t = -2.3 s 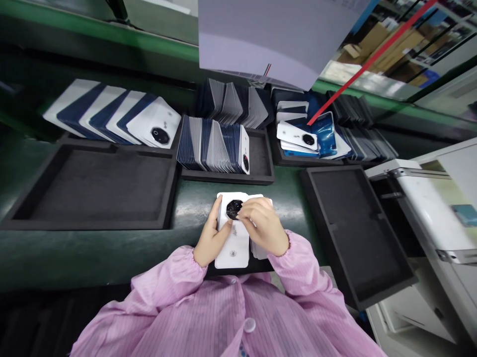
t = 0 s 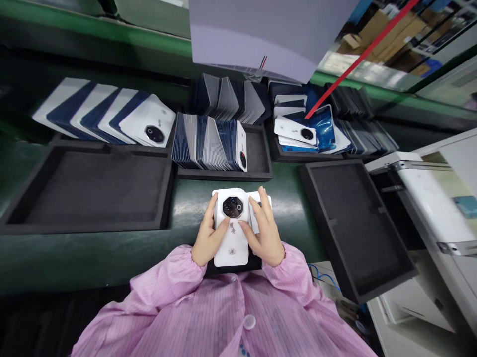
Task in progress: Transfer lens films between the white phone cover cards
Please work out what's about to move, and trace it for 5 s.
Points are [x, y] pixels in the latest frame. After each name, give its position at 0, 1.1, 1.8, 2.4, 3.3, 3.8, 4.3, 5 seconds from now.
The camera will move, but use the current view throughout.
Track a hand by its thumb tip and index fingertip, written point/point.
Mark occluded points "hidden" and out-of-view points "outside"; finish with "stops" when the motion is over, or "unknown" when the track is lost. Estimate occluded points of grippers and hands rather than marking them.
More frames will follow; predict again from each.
white phone cover: [232, 228] [232, 228] [263, 224] [263, 219] stops
right hand: [243, 222]/[249, 198] [237, 226]/[246, 200] [269, 216]/[275, 217] [238, 201]/[239, 200] [239, 202]/[240, 200] [234, 225]/[229, 227] [237, 236]/[230, 235] [233, 236]/[224, 235]

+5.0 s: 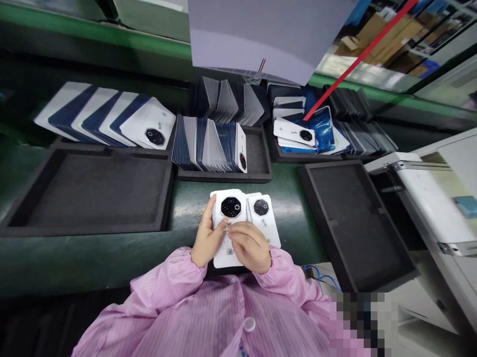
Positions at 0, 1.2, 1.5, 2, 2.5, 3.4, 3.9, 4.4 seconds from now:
white phone cover: [230, 229] [246, 228] [251, 222] [260, 225] [261, 220] stops
right hand: [233, 237]/[224, 237] [251, 214]/[251, 206] [262, 211]/[262, 203] [266, 215]/[271, 212] [234, 204]/[235, 198] [232, 225]/[227, 228] [233, 235]/[227, 237] [234, 235]/[226, 236]

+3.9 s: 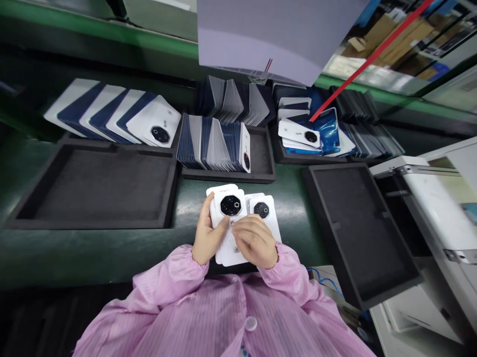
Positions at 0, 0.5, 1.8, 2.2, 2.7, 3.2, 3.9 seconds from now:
white phone cover: [233, 226] [234, 227] [235, 226] [236, 225] [267, 217] [266, 226] [270, 222]
right hand: [236, 234]/[231, 236] [237, 235]/[229, 235] [240, 234]/[232, 236] [241, 232]/[233, 230] [277, 206]/[276, 203] [265, 210]/[269, 205] [242, 213]/[241, 217]

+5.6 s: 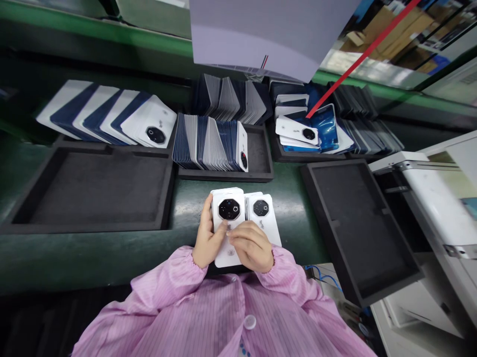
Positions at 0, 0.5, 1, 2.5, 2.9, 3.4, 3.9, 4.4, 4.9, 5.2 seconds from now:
white phone cover: [230, 228] [231, 230] [269, 220] [264, 222] [264, 222] [264, 222] [264, 222] [264, 222] hidden hidden
white phone cover: hidden hidden [229, 228] [231, 231] [230, 230] [230, 230] [230, 230] [241, 228] [266, 223] [265, 221]
left hand: [227, 219]/[211, 194] [229, 220]/[213, 195] [225, 217]/[210, 194] [229, 220]/[219, 197] [228, 217]/[216, 195] [227, 217]/[215, 195] [227, 219]/[214, 196] [228, 219]/[219, 198] [226, 218]/[215, 197] [228, 220]/[219, 199]
right hand: [235, 241]/[225, 244] [235, 222]/[248, 196] [276, 209]/[279, 198] [237, 220]/[234, 223] [235, 238]/[228, 236] [235, 238]/[227, 236] [236, 238]/[229, 236] [243, 214]/[249, 197] [271, 209]/[280, 197] [264, 211]/[266, 201]

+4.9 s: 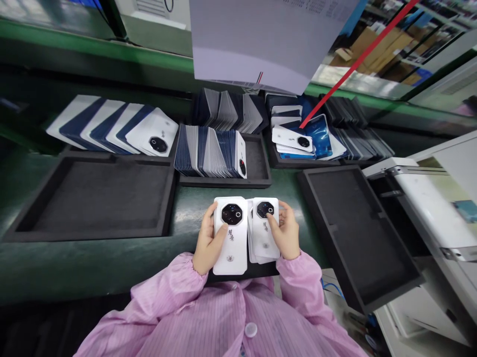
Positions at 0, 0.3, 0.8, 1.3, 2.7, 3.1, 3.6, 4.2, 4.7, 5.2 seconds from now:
white phone cover: [231, 236] [232, 238] [234, 236] [230, 235] [231, 235] [231, 235] [231, 235] [272, 221] [265, 230] [266, 225]
left hand: [226, 223]/[215, 203] [228, 225]/[219, 205] [232, 233]/[230, 212] [226, 224]/[217, 203] [227, 225]/[217, 204] [228, 224]/[217, 204] [228, 223]/[217, 204] [225, 221]/[213, 203] [227, 222]/[216, 204] [233, 233]/[233, 214]
right hand: [269, 214]/[278, 202] [263, 216]/[264, 206] [244, 216]/[247, 215] [235, 241]/[230, 244] [237, 242]/[226, 245] [238, 243]/[226, 245] [246, 228]/[247, 216] [278, 211]/[278, 210] [269, 215]/[273, 217] [244, 215]/[244, 213]

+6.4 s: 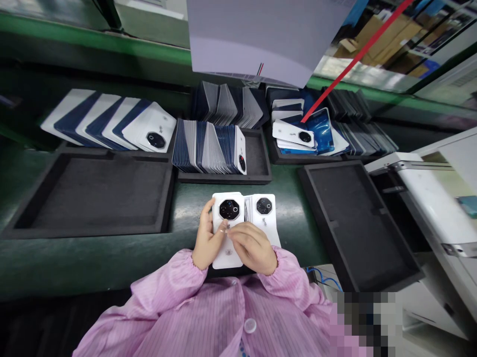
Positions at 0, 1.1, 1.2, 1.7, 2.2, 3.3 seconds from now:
white phone cover: [229, 231] [229, 231] [229, 231] [231, 231] [271, 221] [261, 231]
left hand: [226, 220]/[214, 199] [226, 221]/[214, 200] [226, 221]/[214, 200] [228, 221]/[215, 200] [222, 216]/[211, 199] [231, 231]/[231, 212]
right hand: [234, 239]/[225, 237] [236, 240]/[224, 238] [236, 239]/[225, 237] [237, 224]/[249, 197] [277, 211]/[279, 202] [245, 212]/[245, 218]

